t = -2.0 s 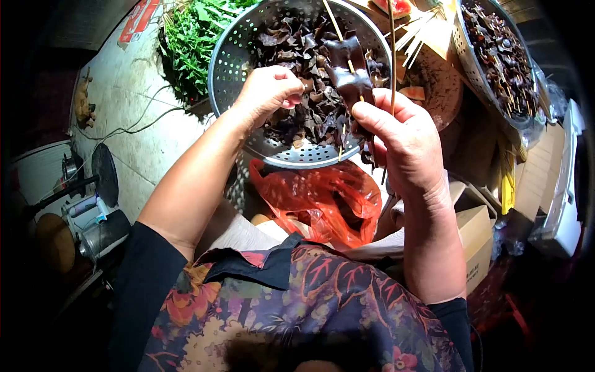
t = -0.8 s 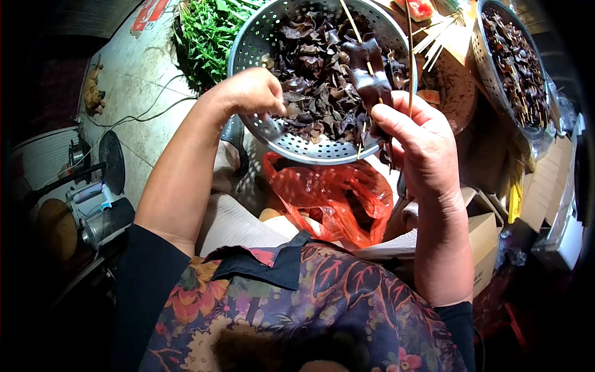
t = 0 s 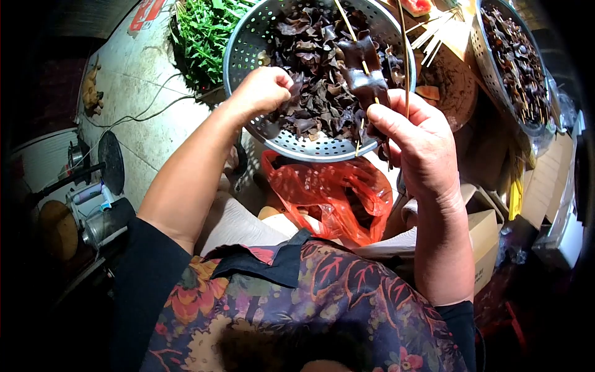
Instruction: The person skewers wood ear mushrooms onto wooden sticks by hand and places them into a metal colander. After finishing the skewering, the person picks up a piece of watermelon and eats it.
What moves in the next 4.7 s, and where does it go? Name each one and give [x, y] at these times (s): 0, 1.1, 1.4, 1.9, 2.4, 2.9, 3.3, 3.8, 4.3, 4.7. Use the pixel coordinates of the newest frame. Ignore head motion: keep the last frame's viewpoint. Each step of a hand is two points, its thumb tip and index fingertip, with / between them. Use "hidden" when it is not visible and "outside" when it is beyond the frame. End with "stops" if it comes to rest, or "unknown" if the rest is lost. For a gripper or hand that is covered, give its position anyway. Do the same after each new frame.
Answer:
wooden skewer threaded with wood ear mushrooms: [369, 79] [368, 79] [355, 78] [341, 101] [401, 76] [394, 77] [389, 74] [385, 79] [401, 78] [393, 79]
bare wooden skewer: [407, 79] [405, 78] [393, 77] [377, 98] [421, 95] [407, 87] [406, 91] [403, 91] [422, 91] [407, 95]
dark wood ear mushroom piece: [292, 87] [293, 70] [286, 64] [292, 40] [317, 48] [354, 92] [344, 95] [354, 108] [354, 107] [313, 65]
left hand: [285, 95]/[288, 93] [285, 71]/[292, 66] [279, 65]/[290, 56] [284, 48]/[296, 31] [314, 50]/[315, 54] [351, 86]/[348, 92] [344, 82]/[346, 90] [358, 102]/[354, 106] [354, 92]/[359, 95] [315, 53]/[317, 59]
right hand: [376, 111]/[372, 113] [375, 111]/[369, 111] [366, 114]/[360, 114] [358, 135]/[356, 137] [370, 107]/[372, 101] [367, 112]/[370, 109] [361, 109]/[363, 108] [364, 116]/[362, 111] [368, 109]/[368, 109] [365, 107]/[365, 108]

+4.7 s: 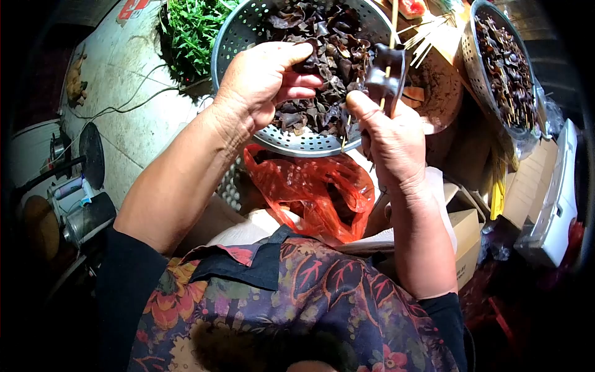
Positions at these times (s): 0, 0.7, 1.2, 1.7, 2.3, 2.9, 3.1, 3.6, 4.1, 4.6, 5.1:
wooden skewer threaded with wood ear mushrooms: [387, 76] [369, 77] [391, 80] [317, 121] [323, 119] [326, 115] [322, 118] [330, 114] [333, 113] stops
bare wooden skewer: [400, 93] [372, 86] [405, 86] [339, 134] [353, 124] [360, 122] [357, 124] [362, 120] [366, 119] [365, 125] [370, 120]
dark wood ear mushroom piece: [307, 58] [335, 96] [300, 66] [267, 29] [270, 26] [273, 22] [272, 30] [286, 34] [296, 36] [290, 42] [308, 55]
left hand: [310, 46]/[311, 52] [342, 86]/[336, 91] [299, 52]/[306, 60] [270, 28]/[270, 33] [274, 25]/[277, 23] [274, 21]/[278, 24] [272, 25]/[276, 32] [283, 28]/[289, 28] [296, 36]/[297, 31] [281, 27]/[286, 30] [307, 51]/[305, 47]
right hand: [357, 103]/[356, 104] [338, 113]/[342, 110] [363, 106]/[359, 99] [322, 151]/[317, 160] [328, 143]/[316, 156] [332, 140]/[320, 158] [330, 144]/[318, 161] [333, 137]/[322, 152] [338, 139]/[323, 153] [337, 144]/[324, 157] [341, 137]/[326, 154]

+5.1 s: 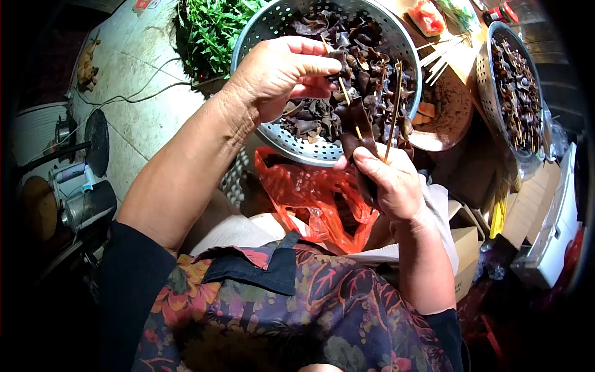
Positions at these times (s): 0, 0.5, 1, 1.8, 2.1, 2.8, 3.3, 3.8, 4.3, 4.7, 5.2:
wooden skewer threaded with wood ear mushrooms: [357, 129] [357, 129] [376, 117] [353, 127] [356, 126] [353, 124] [355, 122] [360, 122] [356, 120] [362, 114] [344, 85]
bare wooden skewer: [390, 138] [399, 136] [411, 124] [390, 135] [394, 134] [389, 135] [396, 134] [399, 134] [397, 134] [404, 130] [410, 116]
dark wood ear mushroom piece: [336, 67] [343, 83] [363, 75] [334, 83] [339, 82] [338, 84] [338, 83] [344, 82] [340, 86] [349, 82] hidden
dark wood ear mushroom piece: hidden hidden [304, 83] [310, 26] [321, 28] [328, 54] [323, 49] [332, 54] [331, 61] [341, 63] [313, 29]
left hand: [335, 63]/[333, 58] [345, 83]/[342, 78] [299, 89]/[293, 84] [314, 43]/[313, 34] [325, 48]/[320, 29] [323, 48]/[330, 48] [315, 41]/[311, 30] [331, 46]/[332, 31] [323, 43]/[333, 49] [335, 45]/[337, 45] [325, 56]/[330, 55]
right hand: [361, 152]/[344, 167] [365, 146]/[342, 166] [379, 134]/[357, 150] [358, 151]/[342, 168] [362, 149]/[343, 167] [356, 152]/[340, 167] [362, 149]/[343, 168] [368, 149]/[350, 169] [366, 151]/[347, 170] [370, 144]/[353, 163] [376, 138]/[359, 146]

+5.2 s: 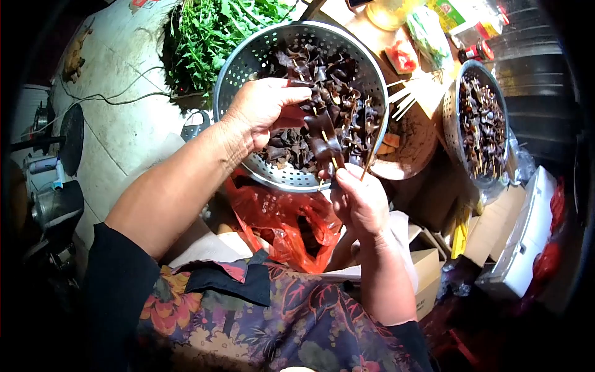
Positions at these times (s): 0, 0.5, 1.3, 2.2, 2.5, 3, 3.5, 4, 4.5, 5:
wooden skewer threaded with wood ear mushrooms: [317, 121] [323, 118] [339, 115] [366, 129] [370, 126] [379, 141] [486, 128] [489, 133] stops
bare wooden skewer: [373, 152] [376, 153] [385, 159] [373, 150] [361, 152] [391, 164] hidden hidden hidden [304, 129]
dark wood ear mushroom piece: [297, 67] [307, 66] [330, 75] hidden hidden hidden hidden hidden hidden hidden
bunch of finished mushroom skewers: [354, 126] [354, 126] [354, 126] [349, 136] [346, 131] [377, 135] [488, 125] [485, 129] stops
left hand: [304, 92]/[308, 91] [321, 107]/[321, 103] [324, 107]/[318, 98] [349, 173]/[346, 168] [345, 187]/[354, 174] [348, 180]/[360, 164] [341, 181]/[353, 168] [352, 171]/[360, 162] [367, 191]/[365, 178] [310, 92]/[335, 115]
right hand: [341, 170]/[325, 176] [339, 169]/[324, 173] [351, 166]/[336, 168] [365, 166]/[383, 158] [351, 171]/[372, 156] [368, 181]/[371, 165] [476, 166]/[483, 156] [498, 154]/[515, 150] [426, 177]/[425, 168] [402, 113]/[411, 107]

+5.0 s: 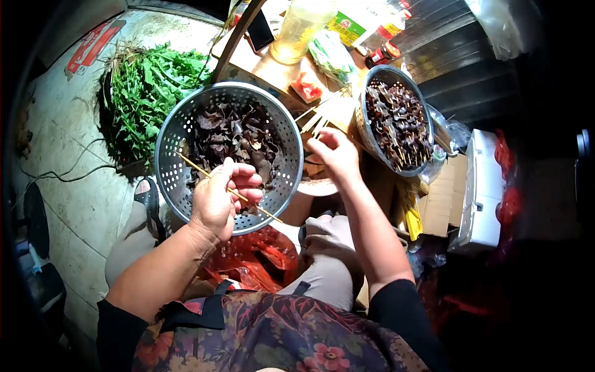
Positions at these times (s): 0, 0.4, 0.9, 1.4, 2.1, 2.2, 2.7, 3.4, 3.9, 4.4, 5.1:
bare wooden skewer: [229, 189] [235, 177] [238, 172] [238, 170] [211, 178] [212, 184] [239, 299] outside outside hidden hidden
watermelon slice: [307, 88] [307, 88] [309, 81] [315, 75] outside outside outside outside outside hidden hidden
left hand: [225, 159]/[249, 170] [238, 154]/[257, 167] [242, 151]/[259, 163] [244, 151]/[260, 163] [222, 144]/[241, 159] [225, 151]/[241, 167] [240, 259]/[257, 268] outside outside unknown
right hand: [310, 144]/[320, 134] [300, 105]/[329, 84] [308, 96]/[328, 81] [315, 88]/[323, 77] [404, 367]/[421, 331] outside unknown

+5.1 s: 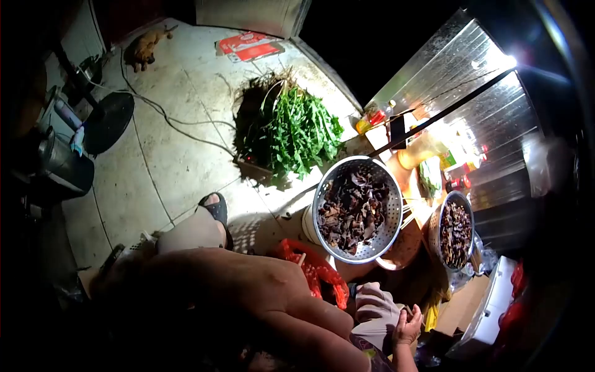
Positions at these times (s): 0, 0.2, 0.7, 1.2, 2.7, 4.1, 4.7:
bare wooden skewer: [301, 261] [299, 234] [294, 180] [292, 144] [245, 282] [303, 322] [305, 314]
watermelon slice: [377, 363] [380, 348] [389, 298] [356, 171] [398, 254] [368, 325] [367, 309]
left hand: outside/[379, 365] outside [303, 364]/[399, 279] [343, 206]/[345, 120] [305, 320]/[406, 185] [223, 371]/[414, 305] [253, 371]/[384, 295]

